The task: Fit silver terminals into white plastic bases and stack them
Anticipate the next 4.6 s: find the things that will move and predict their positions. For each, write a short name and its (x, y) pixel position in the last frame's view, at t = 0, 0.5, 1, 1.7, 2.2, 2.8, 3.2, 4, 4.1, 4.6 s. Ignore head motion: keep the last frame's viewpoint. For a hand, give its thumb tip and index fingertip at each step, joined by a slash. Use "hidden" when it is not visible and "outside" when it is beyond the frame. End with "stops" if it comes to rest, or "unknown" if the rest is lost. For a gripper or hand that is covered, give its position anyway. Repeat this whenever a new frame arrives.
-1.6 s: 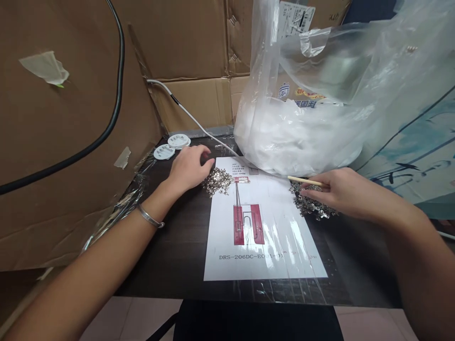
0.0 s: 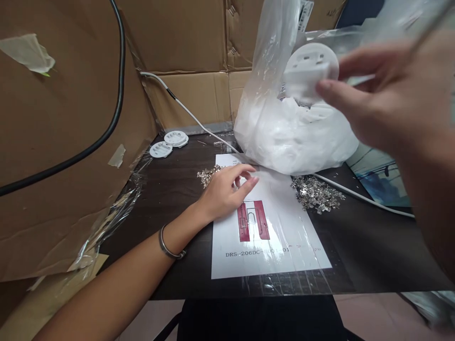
round white plastic base: (311, 74) (237, 161) (202, 148) (202, 149) (223, 158) (275, 206) (264, 195) (269, 208) (269, 208) (268, 204)
thin wooden stick: (430, 28) (302, 164) (234, 177) (231, 177) (307, 154) (304, 162) (359, 139) (363, 151) (365, 153) (327, 170)
small silver terminal: hidden hidden hidden hidden (268, 159) (265, 175) (301, 150) (298, 161) (298, 161) (273, 180)
left hand: (256, 180)/(256, 174) (245, 169)/(245, 167) (214, 151)/(210, 153) (215, 150)/(211, 152) (229, 160)/(225, 150) (291, 211)/(282, 213) (272, 193)/(268, 194) (279, 224)/(273, 206) (278, 223)/(273, 205) (277, 222)/(272, 200)
right hand: (314, 84)/(312, 84) (265, 172)/(259, 168) (231, 191)/(230, 193) (230, 190)/(231, 195) (275, 163)/(268, 162) (269, 171)/(268, 171) (302, 149)/(300, 152) (297, 162)/(299, 160) (298, 162)/(300, 159) (274, 182)/(272, 183)

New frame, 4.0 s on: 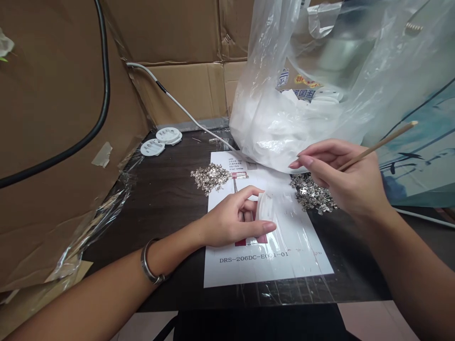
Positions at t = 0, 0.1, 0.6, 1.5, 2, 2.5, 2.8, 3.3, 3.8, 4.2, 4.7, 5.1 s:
round white plastic base: (266, 210) (266, 210) (265, 206) (263, 204) (264, 216) (263, 220) (259, 214) (252, 207) (250, 209) (246, 203) (247, 205) (246, 207)
thin wooden stick: (375, 147) (377, 149) (331, 169) (312, 178) (301, 182) (294, 175) (292, 175) (294, 179) (274, 173) (262, 187) (260, 193) (258, 195)
small silver terminal: (298, 158) (298, 158) (271, 179) (264, 186) (262, 191) (260, 195) (259, 198) (258, 195) (258, 198) hidden hidden hidden
left hand: (277, 228)/(271, 207) (276, 228)/(271, 207) (275, 226)/(270, 201) (267, 209)/(268, 200) (272, 218)/(263, 214) (267, 217)/(263, 217) (259, 210)/(265, 204) (261, 195)/(263, 199) (257, 191)/(260, 199) (249, 188)/(256, 190) (249, 192)/(255, 194) (252, 198)/(255, 197)
right hand: (297, 159)/(299, 157) (298, 160)/(300, 156) (271, 182)/(270, 183) (266, 188)/(270, 192) (261, 202)/(269, 203) (262, 206)/(269, 201) (261, 203)/(271, 199) (260, 203)/(265, 193) (272, 175)/(267, 190) (266, 189)/(255, 196) (261, 195)/(258, 215) (260, 200)/(266, 220)

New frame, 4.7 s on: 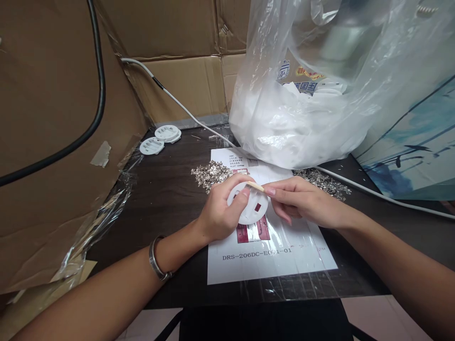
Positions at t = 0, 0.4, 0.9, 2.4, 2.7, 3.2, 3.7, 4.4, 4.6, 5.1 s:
round white plastic base: (248, 203) (248, 204) (243, 194) (243, 192) (244, 196) (246, 203) (245, 203) (247, 198) stops
thin wooden stick: (262, 189) (260, 191) (264, 175) (253, 192) (258, 186) (259, 189) (256, 189) (276, 163) (291, 163) (305, 167)
left hand: (250, 189)/(256, 191) (254, 195)/(256, 194) (245, 186)/(249, 180) (239, 185)/(249, 179) (242, 184)/(249, 181) (249, 192)/(255, 192) (249, 182)/(254, 195) (245, 171)/(248, 195) (249, 176)/(253, 191) (250, 178)/(253, 189)
right hand: (263, 192)/(260, 212) (261, 197)/(268, 217) (270, 180)/(266, 193) (256, 195)/(260, 216) (262, 187)/(270, 210) (262, 190)/(276, 215) (257, 192)/(276, 217) (279, 170)/(272, 185) (290, 171)/(295, 180) (297, 182)/(300, 186)

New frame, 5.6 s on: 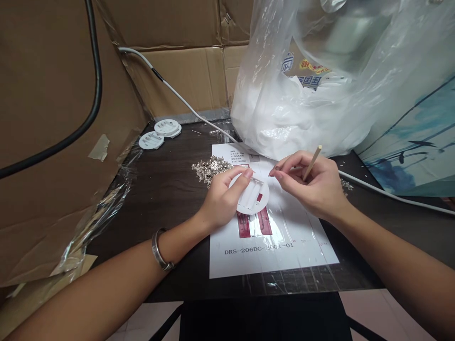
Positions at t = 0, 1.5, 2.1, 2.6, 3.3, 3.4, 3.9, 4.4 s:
thin wooden stick: (311, 164) (289, 177) (293, 172) (293, 171) (301, 162) (296, 163) stops
small silver terminal: (271, 174) (258, 184) (258, 185) (260, 180) (254, 177) stops
left hand: (253, 171)/(258, 182) (256, 177)/(262, 185) (260, 179)/(263, 187) (260, 179)/(261, 185) (256, 179)/(257, 178) (257, 181)/(258, 181) stops
right hand: (272, 176)/(281, 180) (260, 185)/(265, 190) (256, 192)/(268, 188) (257, 187)/(267, 184) (283, 160)/(278, 169) (276, 164)/(274, 168) (271, 165)/(265, 172) (269, 166)/(264, 172)

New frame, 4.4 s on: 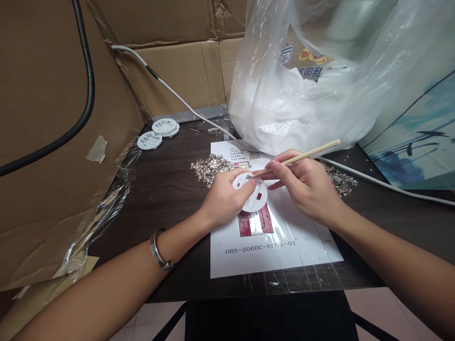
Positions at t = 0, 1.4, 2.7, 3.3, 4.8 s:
thin wooden stick: (296, 158) (289, 167) (293, 164) (293, 161) (298, 158)
right hand: (268, 163)/(263, 170) (261, 173)/(258, 186) (264, 169)/(258, 179) (265, 164)/(262, 174) (269, 164)/(271, 173)

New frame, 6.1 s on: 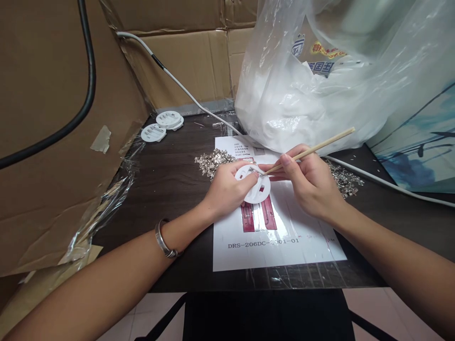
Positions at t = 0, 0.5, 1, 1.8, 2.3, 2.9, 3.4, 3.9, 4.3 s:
round white plastic base: (253, 184) (252, 182) (253, 182) (252, 183) (264, 171) (265, 168) (257, 162) stops
thin wooden stick: (309, 152) (306, 154) (305, 151) (314, 152) (292, 169) (286, 171) (280, 174) (276, 177) (271, 177)
left hand: (261, 174)/(268, 170) (262, 172)/(268, 168) (265, 171)/(267, 169) (259, 165)/(264, 170) (259, 162)/(261, 149) (272, 187)/(268, 150) (264, 184)/(260, 144) (267, 192)/(264, 146) (271, 188)/(260, 145)
right hand: (281, 156)/(281, 165) (274, 161)/(275, 170) (280, 155)/(279, 165) (287, 155)/(281, 167) (269, 178)/(276, 187) (293, 169)/(272, 158) (283, 177)/(278, 169) (278, 180)/(278, 176) (276, 178)/(277, 179)

